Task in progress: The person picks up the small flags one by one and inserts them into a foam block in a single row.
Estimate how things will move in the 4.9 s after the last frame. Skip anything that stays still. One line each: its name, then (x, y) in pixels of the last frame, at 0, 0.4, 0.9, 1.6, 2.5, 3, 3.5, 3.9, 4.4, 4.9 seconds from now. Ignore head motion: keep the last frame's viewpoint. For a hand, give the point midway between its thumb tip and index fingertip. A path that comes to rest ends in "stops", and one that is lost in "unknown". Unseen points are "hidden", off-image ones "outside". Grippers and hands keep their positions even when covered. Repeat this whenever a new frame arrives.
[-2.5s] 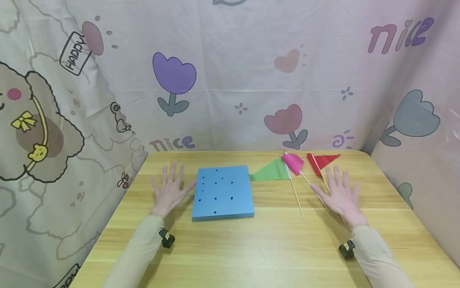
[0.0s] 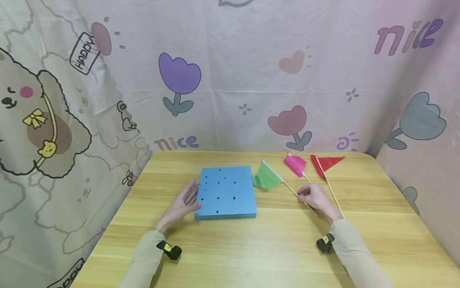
green flag: (277, 178) (278, 178) (280, 171) (282, 156) (253, 147) (238, 145) (223, 147) (219, 149) (215, 151) (212, 154)
blue foam block with holes: (226, 192) (227, 192) (229, 191) (232, 191) (234, 191) stops
left hand: (192, 194) (195, 201) (198, 200) (201, 199) (203, 199) stops
right hand: (295, 198) (296, 197) (294, 195) (282, 185) (250, 175) (232, 172) (217, 174) (211, 176) (208, 177) (206, 180)

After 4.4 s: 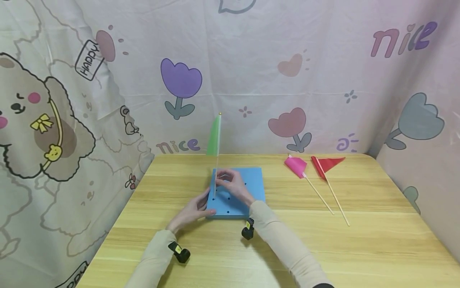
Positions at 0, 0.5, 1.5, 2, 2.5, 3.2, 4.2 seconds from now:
green flag: (216, 153) (213, 156) (213, 159) stops
right hand: (210, 179) (208, 182) (208, 185) (207, 188) (212, 185) (240, 180) (303, 184)

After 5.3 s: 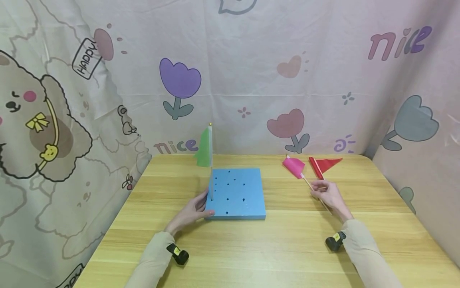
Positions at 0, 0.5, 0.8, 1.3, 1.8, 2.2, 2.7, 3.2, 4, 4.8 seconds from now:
pink flag: (300, 174) (301, 174) (300, 174) (300, 174) (303, 174) (303, 175) (304, 174) (304, 171) (302, 162) (298, 157)
right hand: (309, 190) (310, 192) (311, 192) (310, 193) (310, 194) (310, 194) (310, 193) (310, 190) (307, 183) (297, 178)

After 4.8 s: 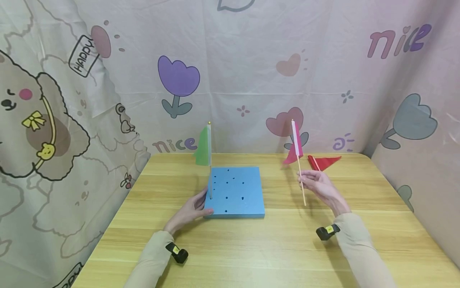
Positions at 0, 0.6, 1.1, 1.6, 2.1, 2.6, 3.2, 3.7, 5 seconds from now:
pink flag: (298, 156) (288, 150) (276, 145) (260, 146) (245, 148) (236, 151) (232, 153) (227, 156) (227, 157)
right hand: (296, 177) (285, 172) (269, 170) (251, 170) (236, 172) (227, 175) (223, 176) (220, 180) (228, 179)

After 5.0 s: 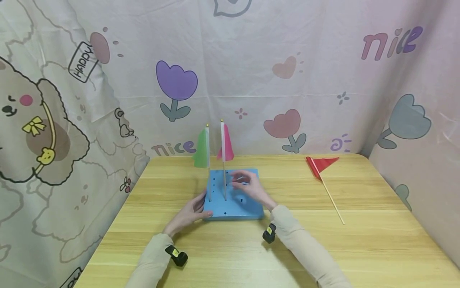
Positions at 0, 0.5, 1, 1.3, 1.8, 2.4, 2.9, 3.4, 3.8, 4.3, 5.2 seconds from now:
red flag: (319, 175) (319, 175) (319, 175) (319, 175) (318, 175) (316, 175) (314, 175) (311, 177) (310, 176) (306, 175) (298, 163)
right hand: (227, 181) (253, 181) (299, 182) (318, 186) (327, 195) (327, 196) (326, 197) (325, 199) (325, 199) (320, 196) (308, 188)

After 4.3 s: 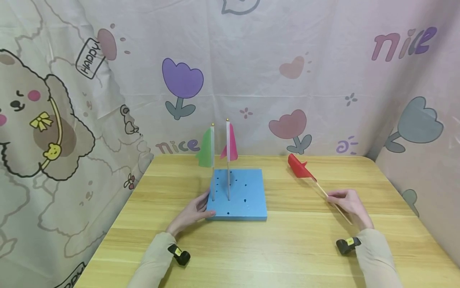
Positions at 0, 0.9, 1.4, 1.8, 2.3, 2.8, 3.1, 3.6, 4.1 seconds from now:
red flag: (311, 177) (304, 165) (296, 162) (287, 157) (269, 154) (257, 156) (254, 158) (249, 159) hidden
right hand: (325, 198) (313, 190) (298, 188) (286, 183) (262, 178) (246, 179) (243, 180) (240, 183) unknown

